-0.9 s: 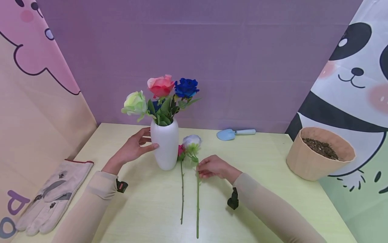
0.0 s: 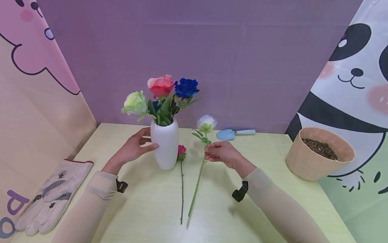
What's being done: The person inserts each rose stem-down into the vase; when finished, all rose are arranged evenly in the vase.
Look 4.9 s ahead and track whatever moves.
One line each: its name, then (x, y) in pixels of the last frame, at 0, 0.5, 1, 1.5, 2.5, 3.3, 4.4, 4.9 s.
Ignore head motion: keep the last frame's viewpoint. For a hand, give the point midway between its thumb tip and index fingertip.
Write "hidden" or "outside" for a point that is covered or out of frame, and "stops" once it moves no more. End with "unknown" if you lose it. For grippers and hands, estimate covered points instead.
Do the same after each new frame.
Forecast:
white rose: (207, 124) (224, 112) (249, 104) (268, 100) (267, 89) (268, 80) (236, 71) (215, 69)
right hand: (212, 149) (220, 136) (231, 124) (241, 113) (231, 105) (230, 101) (206, 103) (195, 106)

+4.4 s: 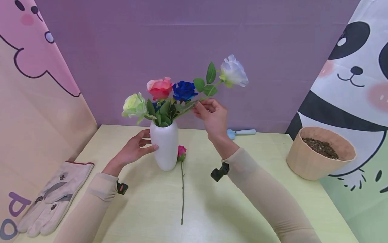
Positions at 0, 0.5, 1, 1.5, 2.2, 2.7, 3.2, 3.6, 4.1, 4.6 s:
white rose: (233, 72) (213, 71) (209, 68) (206, 67) (200, 69) (211, 78) (200, 75) (183, 72) (189, 73) (188, 76)
right hand: (204, 105) (194, 107) (189, 111) (187, 110) (184, 112) (187, 110) (184, 113) stops

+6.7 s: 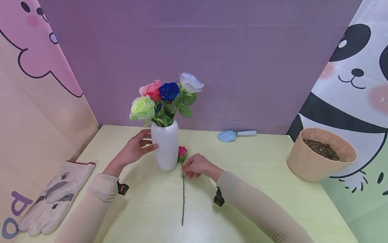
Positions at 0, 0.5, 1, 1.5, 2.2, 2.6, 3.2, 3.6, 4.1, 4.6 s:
small hot pink rose: (182, 152) (182, 152) (182, 151) (183, 148) (197, 130) (213, 118) (230, 103) (241, 96) (252, 91) (251, 89)
right hand: (191, 168) (191, 173) (191, 174) (195, 169) (205, 153) (211, 142) (217, 127) (221, 118) (226, 109) (222, 106)

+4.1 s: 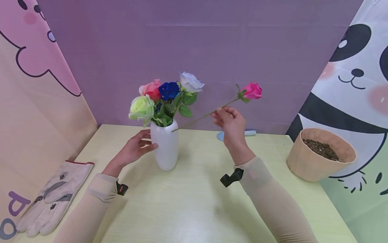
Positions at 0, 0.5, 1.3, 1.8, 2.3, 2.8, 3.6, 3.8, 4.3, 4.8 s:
small hot pink rose: (252, 91) (252, 89) (237, 80) (228, 81) (211, 81) (203, 83) (208, 88) (200, 88) (197, 91) (187, 96)
right hand: (226, 109) (223, 106) (213, 104) (205, 107) (193, 110) (189, 112) (191, 111) (186, 113) (187, 114) (182, 120)

